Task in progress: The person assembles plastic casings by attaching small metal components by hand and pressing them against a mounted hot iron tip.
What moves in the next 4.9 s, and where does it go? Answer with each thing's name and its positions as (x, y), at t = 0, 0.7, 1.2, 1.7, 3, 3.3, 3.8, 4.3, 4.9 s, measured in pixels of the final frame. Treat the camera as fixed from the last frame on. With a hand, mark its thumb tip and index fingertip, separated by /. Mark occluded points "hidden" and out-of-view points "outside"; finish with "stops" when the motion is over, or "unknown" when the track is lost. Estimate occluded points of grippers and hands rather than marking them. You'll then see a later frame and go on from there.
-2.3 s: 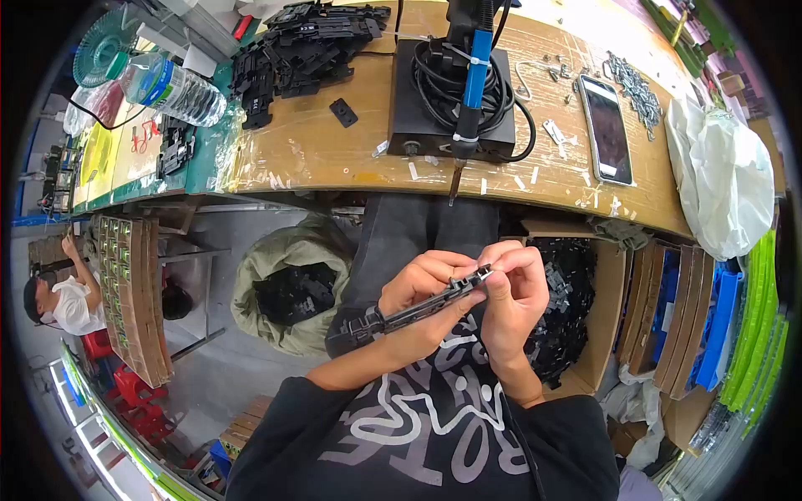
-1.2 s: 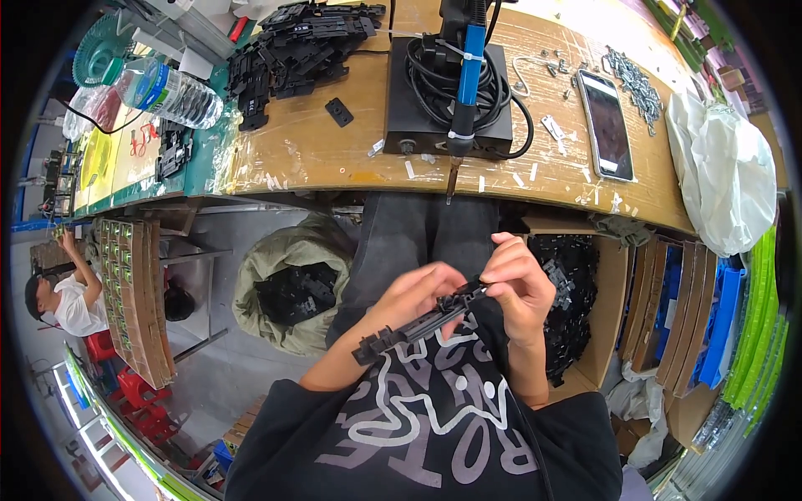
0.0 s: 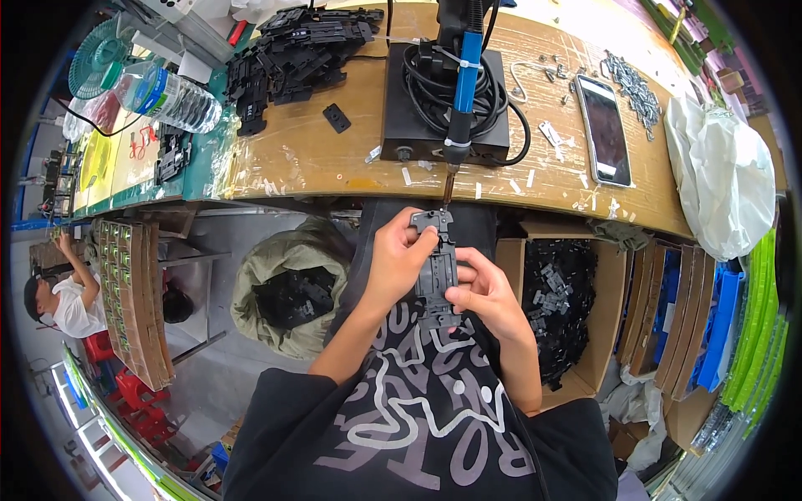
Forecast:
black plastic casing: (436, 269) (441, 268) (441, 267) (440, 261) (436, 266) (441, 263) (431, 273) (425, 292) (556, 275)
left hand: (433, 229)/(434, 223) (438, 227)/(438, 223) (438, 225)/(438, 221) (435, 224)/(436, 219) (435, 225)/(435, 221) (437, 227)/(437, 224) (426, 238)/(429, 234) (417, 253)/(426, 251) (321, 212)/(327, 208)
right hand: (447, 292)/(441, 257) (453, 291)/(448, 256) (454, 289)/(448, 253) (452, 284)/(447, 248) (450, 289)/(445, 252) (455, 289)/(448, 251) (440, 298)/(436, 268) (436, 312)/(430, 282) (561, 277)/(566, 275)

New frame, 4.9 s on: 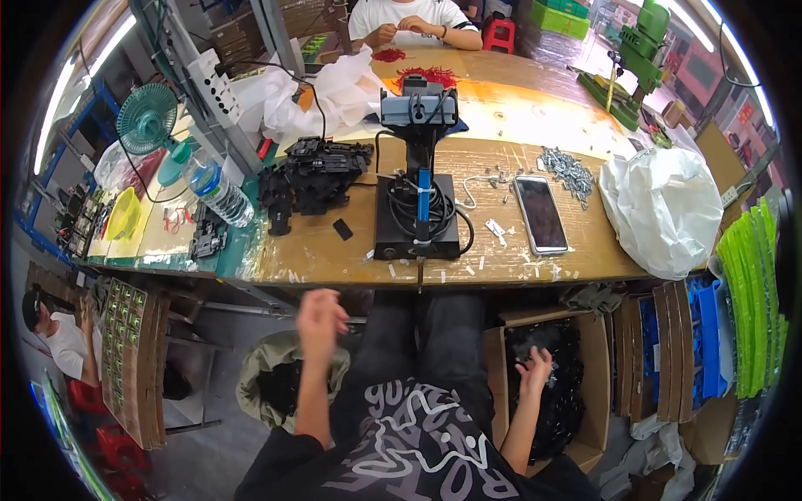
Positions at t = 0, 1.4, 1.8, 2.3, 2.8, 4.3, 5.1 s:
black plastic casing: (277, 203) (285, 201) (279, 218) (277, 217) (280, 226) (411, 343) (425, 347)
left hand: (329, 297)/(333, 295) (295, 213)/(281, 202) (288, 223)/(269, 210) (270, 220)/(260, 213) (286, 255)/(276, 229) (420, 338)/(410, 320) (439, 351)/(429, 342)
right hand: (535, 348)/(542, 347) (586, 206)/(592, 204) (595, 214)/(597, 209) (589, 209)/(592, 208) (599, 211)/(601, 205) (446, 330)/(452, 320) (443, 339)/(447, 330)

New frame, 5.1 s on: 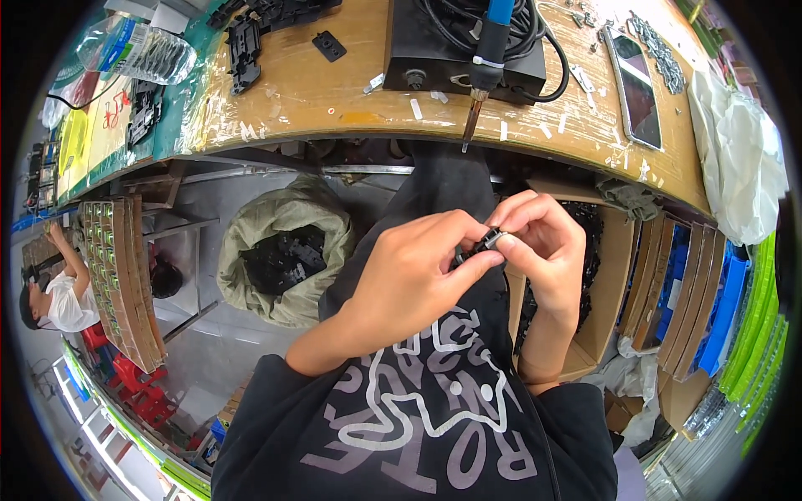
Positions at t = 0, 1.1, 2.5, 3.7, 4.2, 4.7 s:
black plastic casing: (469, 254) (463, 252) (429, 283) (452, 227) (443, 219) (450, 219)
left hand: (491, 263)/(476, 245) (481, 264)/(468, 245) (457, 246)/(476, 265) (459, 184)/(463, 180) (453, 180)/(458, 174) (457, 177)/(462, 175)
right hand: (498, 243)/(507, 229) (490, 253)/(495, 238) (481, 241)/(479, 230) (469, 262)/(465, 230) (461, 256)/(456, 223) (466, 256)/(462, 221)

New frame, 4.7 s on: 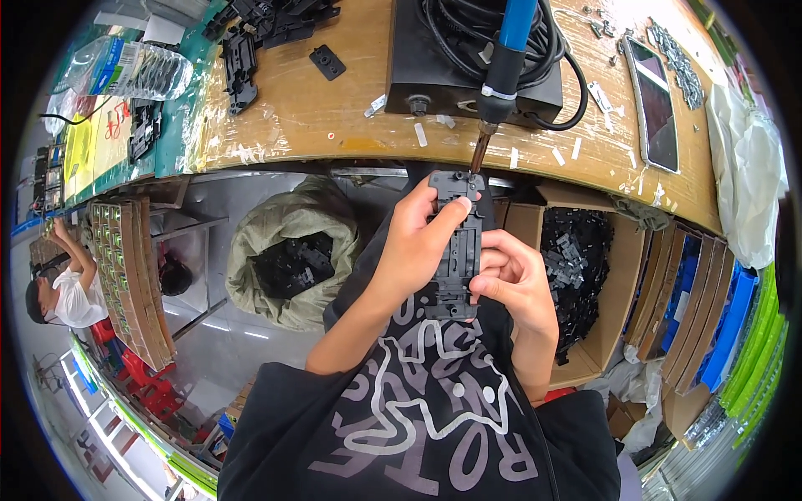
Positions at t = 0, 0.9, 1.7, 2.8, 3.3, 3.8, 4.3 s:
black plastic casing: (456, 245) (449, 244) (452, 245) (468, 234) (586, 274) hidden hidden
black plastic casing: (239, 70) (239, 70) (239, 70) (239, 70) (239, 70) (236, 60) (185, 59)
right hand: (471, 284)/(468, 247) (467, 279)/(463, 245) (469, 281)/(465, 244) (486, 263)/(490, 237) (594, 273)/(603, 276) (691, 126)/(697, 118) (674, 85)/(676, 80)

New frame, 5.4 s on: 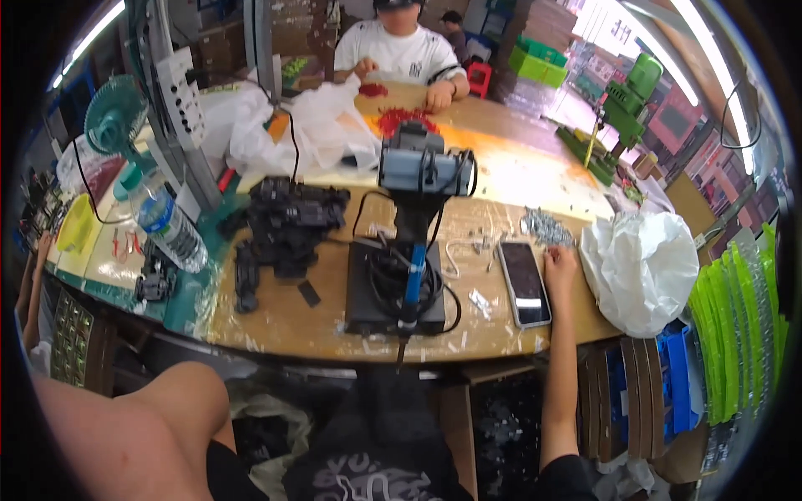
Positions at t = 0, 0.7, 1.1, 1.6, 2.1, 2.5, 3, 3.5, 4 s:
black plastic casing: (247, 276) (246, 267) (255, 308) (351, 361) (357, 397) (385, 421) (389, 444) (393, 412) (395, 412)
small silver metal clip: hidden hidden (523, 334) (421, 393) (423, 391) (438, 401) hidden hidden hidden
right hand: (548, 253)/(551, 249) (563, 261)/(564, 255) (531, 331)/(537, 319) (419, 401)/(436, 392) (421, 397)/(436, 392) (434, 406)/(454, 400) (421, 411)/(432, 397) (398, 414)/(406, 401) (402, 413)/(410, 399)

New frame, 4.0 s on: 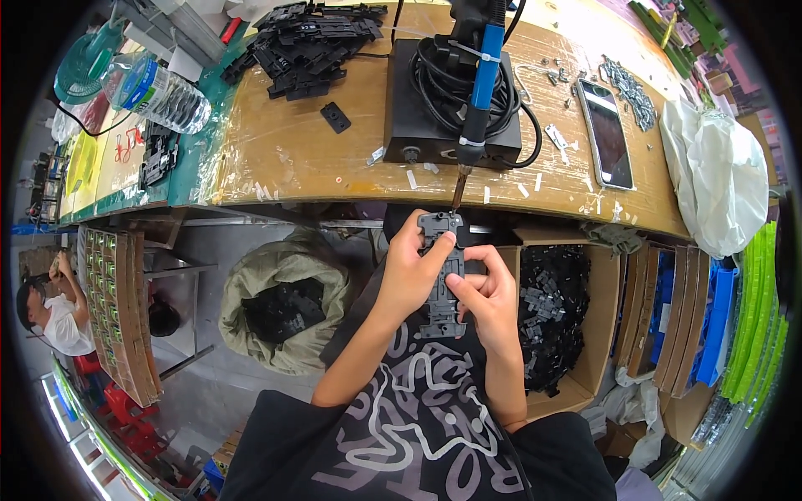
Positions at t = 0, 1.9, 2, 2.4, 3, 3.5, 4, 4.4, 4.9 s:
black plastic casing: (441, 276) (440, 268) (440, 270) (439, 277) (503, 265) hidden hidden hidden hidden
black plastic casing: hidden hidden hidden hidden hidden hidden (282, 30) (229, 46) (227, 173)
right hand: (451, 279)/(462, 260) (449, 270)/(458, 253) (450, 271)/(458, 254) (447, 279)/(456, 261) (512, 265)/(521, 257) (592, 292)/(592, 297) (650, 149)/(651, 143) (620, 107)/(622, 106) (640, 123)/(641, 122)

